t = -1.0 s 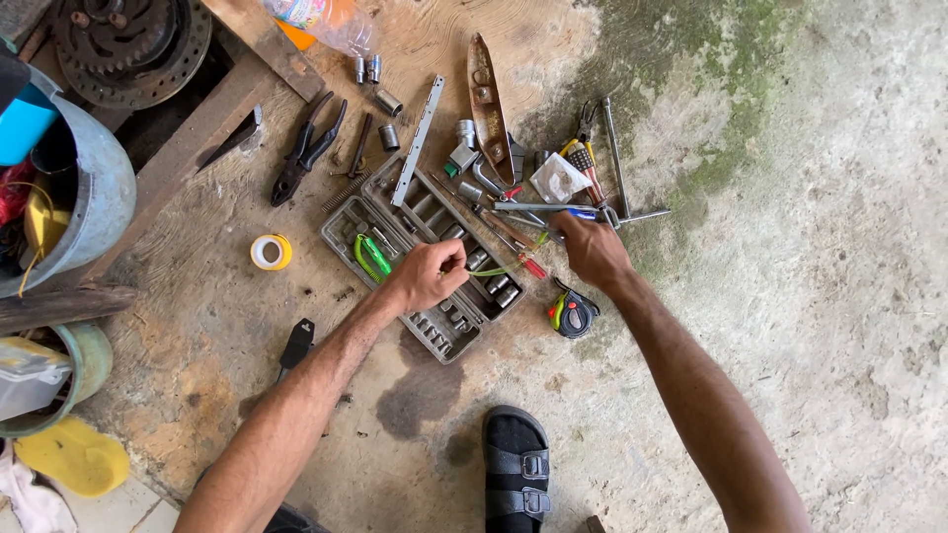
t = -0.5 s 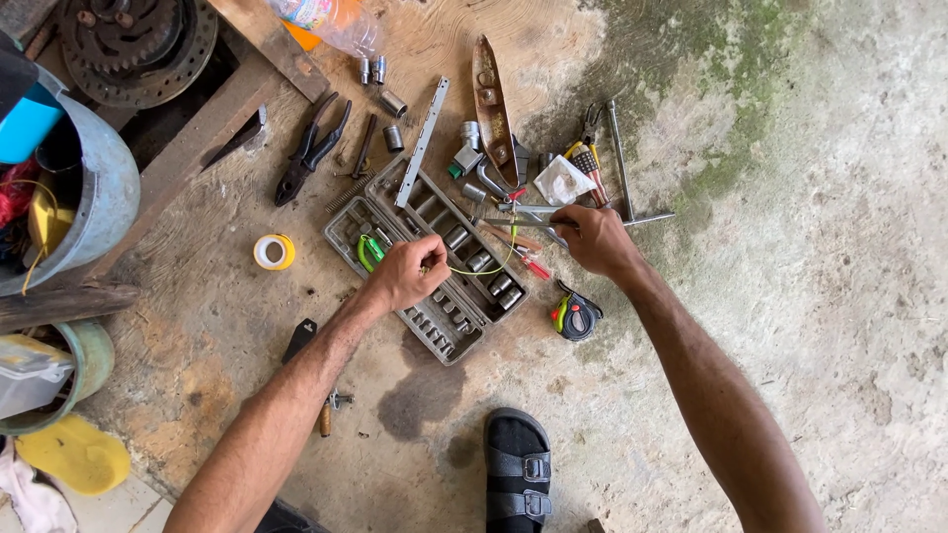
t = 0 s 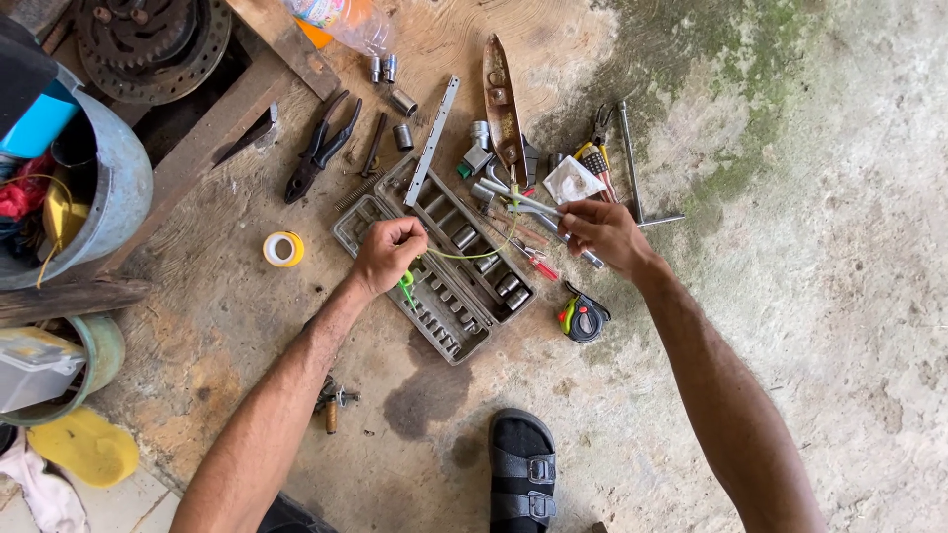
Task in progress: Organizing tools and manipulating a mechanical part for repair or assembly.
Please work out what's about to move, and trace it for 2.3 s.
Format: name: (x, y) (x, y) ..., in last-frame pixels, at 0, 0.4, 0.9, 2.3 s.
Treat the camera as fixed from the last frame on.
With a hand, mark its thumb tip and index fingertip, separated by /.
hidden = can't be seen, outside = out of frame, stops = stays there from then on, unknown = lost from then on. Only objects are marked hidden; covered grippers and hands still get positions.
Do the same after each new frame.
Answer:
green circuit tester with coiled wire: (404, 280) (403, 270) (380, 264) (379, 263)
slim flat silver metal bar: (526, 200) (504, 208) (503, 219) (534, 223)
left hand: (422, 238)/(417, 253) (406, 236)/(411, 247) (353, 210)/(358, 211) (329, 333)/(317, 306)
right hand: (569, 220)/(556, 216) (546, 228)/(532, 226) (536, 235)/(537, 227) (393, 277)/(387, 269)

